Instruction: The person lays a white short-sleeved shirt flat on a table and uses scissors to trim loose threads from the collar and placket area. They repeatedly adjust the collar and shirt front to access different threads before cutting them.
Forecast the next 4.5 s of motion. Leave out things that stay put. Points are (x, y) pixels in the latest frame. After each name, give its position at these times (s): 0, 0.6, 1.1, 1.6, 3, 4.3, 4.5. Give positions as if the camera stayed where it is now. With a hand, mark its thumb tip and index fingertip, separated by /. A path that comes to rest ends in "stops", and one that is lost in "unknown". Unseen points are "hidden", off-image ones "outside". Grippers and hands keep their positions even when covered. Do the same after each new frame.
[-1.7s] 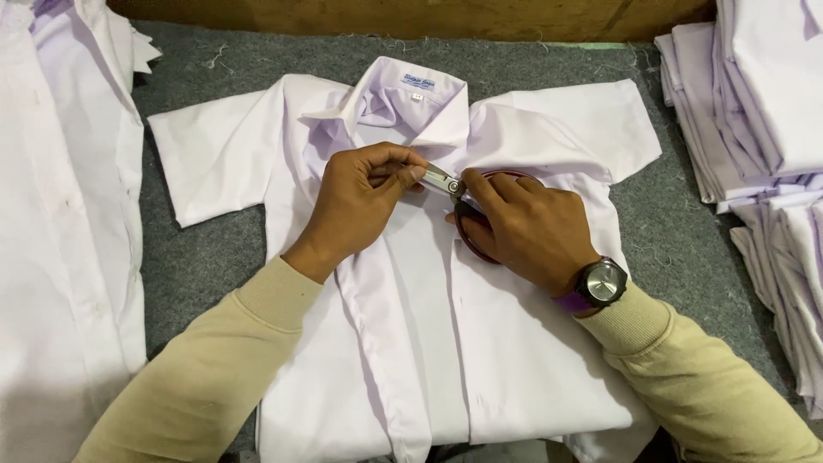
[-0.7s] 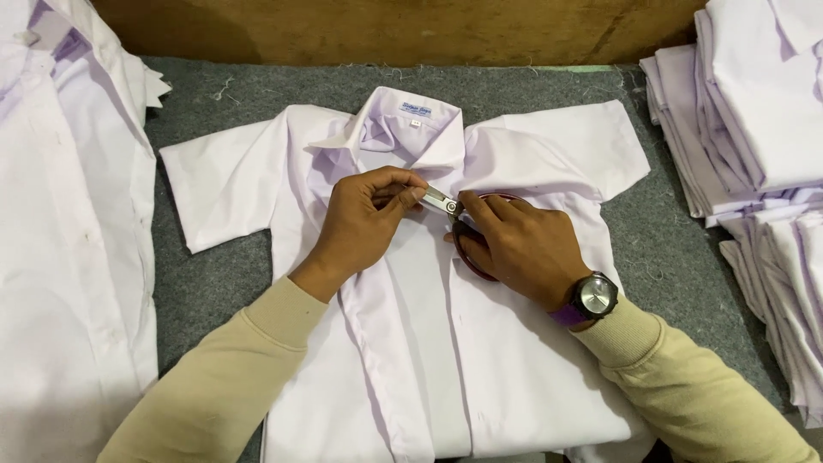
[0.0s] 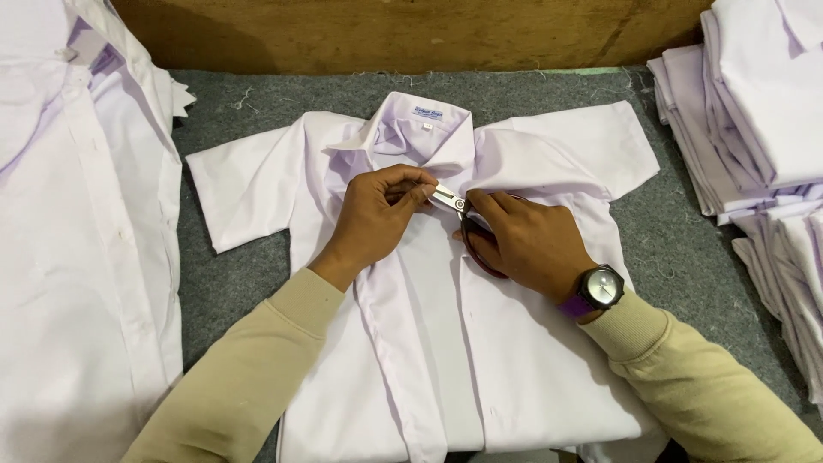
white short-sleeved shirt with badge: (437, 289) (436, 287) (436, 288) (438, 284) (434, 281) (441, 273) (440, 269)
scissors with dark red handles: (465, 213) (469, 213) (466, 214) (469, 210) (476, 211) (491, 221) (489, 220)
left hand: (434, 189)/(440, 185) (435, 184)/(440, 179) (434, 186)/(440, 182) (435, 184)/(439, 178) (414, 164)/(418, 158) (428, 175)/(429, 182) (425, 178)/(430, 181)
right hand: (474, 237)/(472, 199) (473, 235)/(472, 195) (472, 235)/(471, 196) (469, 233)/(472, 196) (478, 233)/(479, 192) (494, 243)/(487, 201) (494, 246)/(488, 202)

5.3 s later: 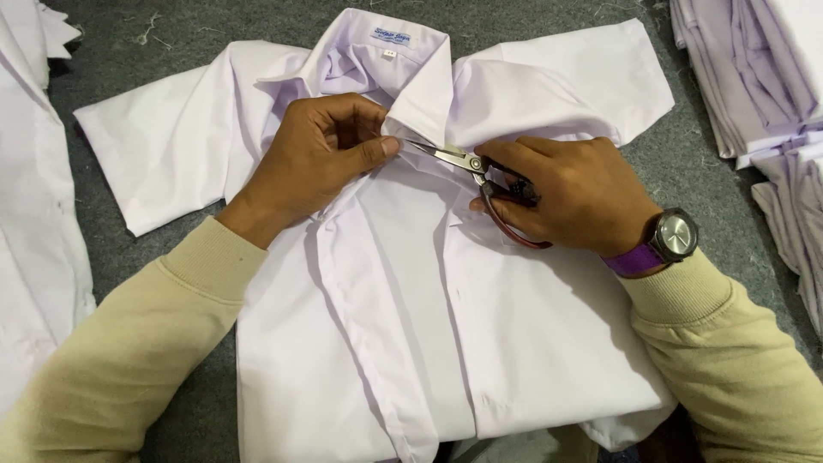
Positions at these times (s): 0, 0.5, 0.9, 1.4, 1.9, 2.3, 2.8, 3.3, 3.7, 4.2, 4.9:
white short-sleeved shirt with badge: (414, 239) (415, 238) (416, 239) (417, 237) (416, 238) (416, 236) (415, 236) (423, 228) (438, 238) (429, 233) (424, 230)
scissors with dark red handles: (484, 171) (488, 172) (488, 181) (481, 181) (481, 179) (486, 165) (579, 85) (639, 58) (654, 44) (662, 36) outside
left hand: (403, 143)/(398, 136) (403, 144)/(401, 135) (405, 147)/(400, 139) (401, 141)/(399, 147) (394, 134)/(399, 146) (399, 133)/(401, 142) (389, 125)/(384, 144) (375, 21)/(376, 41) (464, 59)/(420, 57) (421, 101)/(429, 101) outside/(454, 75)
right hand: (488, 202)/(485, 147) (491, 204)/(489, 150) (495, 209)/(487, 165) (485, 214)/(478, 166) (492, 209)/(475, 156) (493, 194)/(484, 142) (561, 115)/(578, 64) (637, 80)/(644, 52) (656, 76)/(652, 56) (665, 55)/(659, 38) (575, 49)/(583, 29)

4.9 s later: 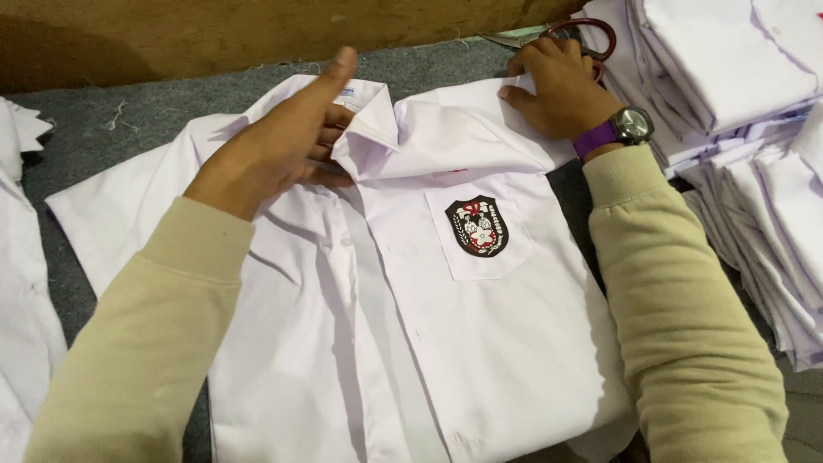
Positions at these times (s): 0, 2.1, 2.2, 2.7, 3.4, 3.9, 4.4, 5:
white short-sleeved shirt with badge: (386, 270) (386, 266) (387, 266) (386, 260) (377, 267) (366, 267) (357, 275) (374, 269)
left hand: (354, 50)/(387, 132) (363, 84)/(357, 9) (353, 89)/(360, 39) (358, 102)/(358, 45) (274, 80)/(235, 95) (256, 39)/(248, 50) (181, 109)/(212, 104) (190, 113)/(170, 104)
right hand: (506, 92)/(511, 74) outside (474, 98)/(463, 93) (473, 96)/(472, 70) (397, 43)/(394, 54) (293, 155)/(250, 131) (239, 66)/(252, 93) (341, 127)/(321, 114)

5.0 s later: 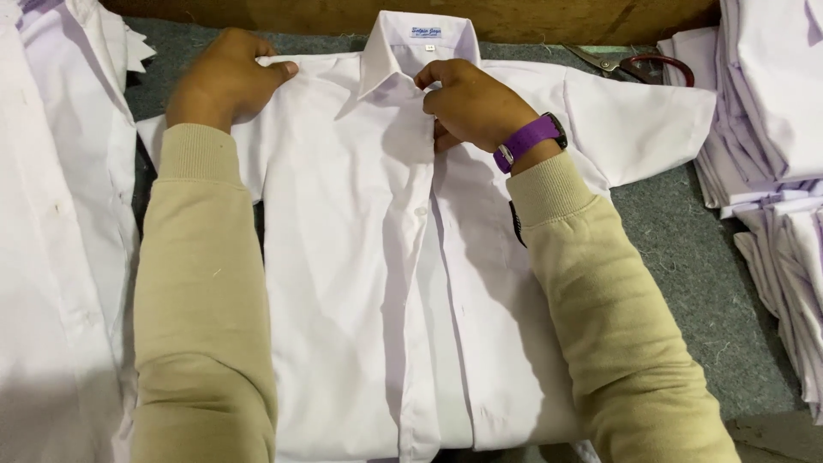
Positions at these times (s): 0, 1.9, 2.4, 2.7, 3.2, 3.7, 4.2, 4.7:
white short-sleeved shirt with badge: (427, 247) (433, 248) (436, 247) (444, 245) (439, 242) (433, 241) (438, 248) (439, 236)
scissors with dark red handles: (621, 67) (621, 67) (621, 67) (621, 67) (621, 67) (621, 67) (621, 67) (623, 85)
left hand: (292, 65)/(271, 53) (337, 11)/(330, 21) (399, 313)/(420, 241) (404, 310)/(431, 273) (466, 424)/(493, 404) outside/(469, 417) (462, 136)/(429, 120) (448, 105)/(442, 111)
right hand: (435, 104)/(413, 89) (432, 50)/(413, 19) (437, 53)/(411, 20) (439, 50)/(416, 15) (419, 44)/(400, 11) (403, 52)/(394, 31) (675, 59)/(654, 47) (613, 93)/(637, 94)

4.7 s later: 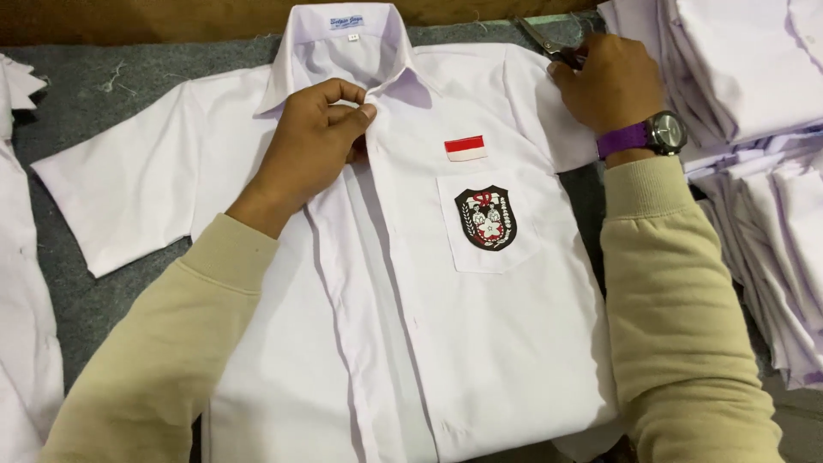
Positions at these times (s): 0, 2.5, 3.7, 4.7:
scissors with dark red handles: (568, 57) hidden (448, 145) (452, 145)
left hand: (372, 107)/(366, 114) (414, 115)/(379, 82) (370, 80)/(370, 103) (382, 85)/(373, 104)

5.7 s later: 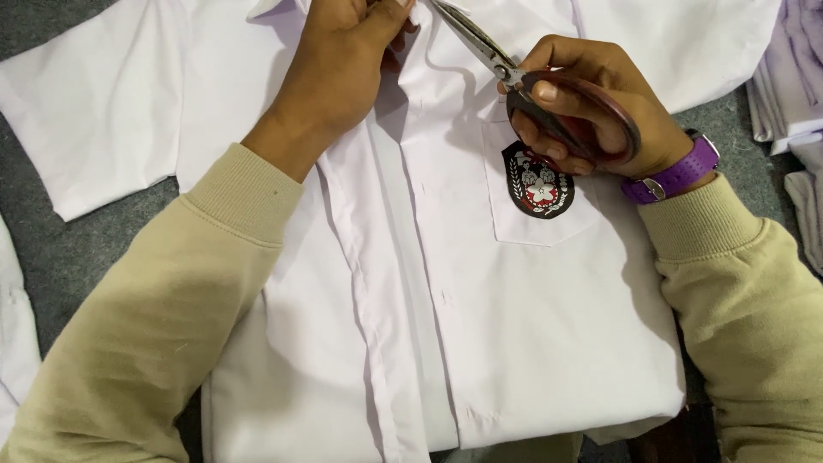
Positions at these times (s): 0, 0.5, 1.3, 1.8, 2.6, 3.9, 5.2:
scissors with dark red handles: (517, 82) (518, 84) (516, 104) (546, 119) (537, 131) (553, 208) (550, 215)
left hand: outside/(395, 24) outside/(387, 39) outside/(381, 36) (413, 87)/(410, 29) (408, 83)/(406, 47) (434, 190)/(427, 180) (422, 204)/(418, 191)
right hand: (534, 89)/(524, 91) (539, 90)/(525, 93) (525, 116)/(517, 112) (555, 146)/(533, 121) (543, 170)/(520, 127) (568, 221)/(530, 217) (565, 228)/(524, 222)

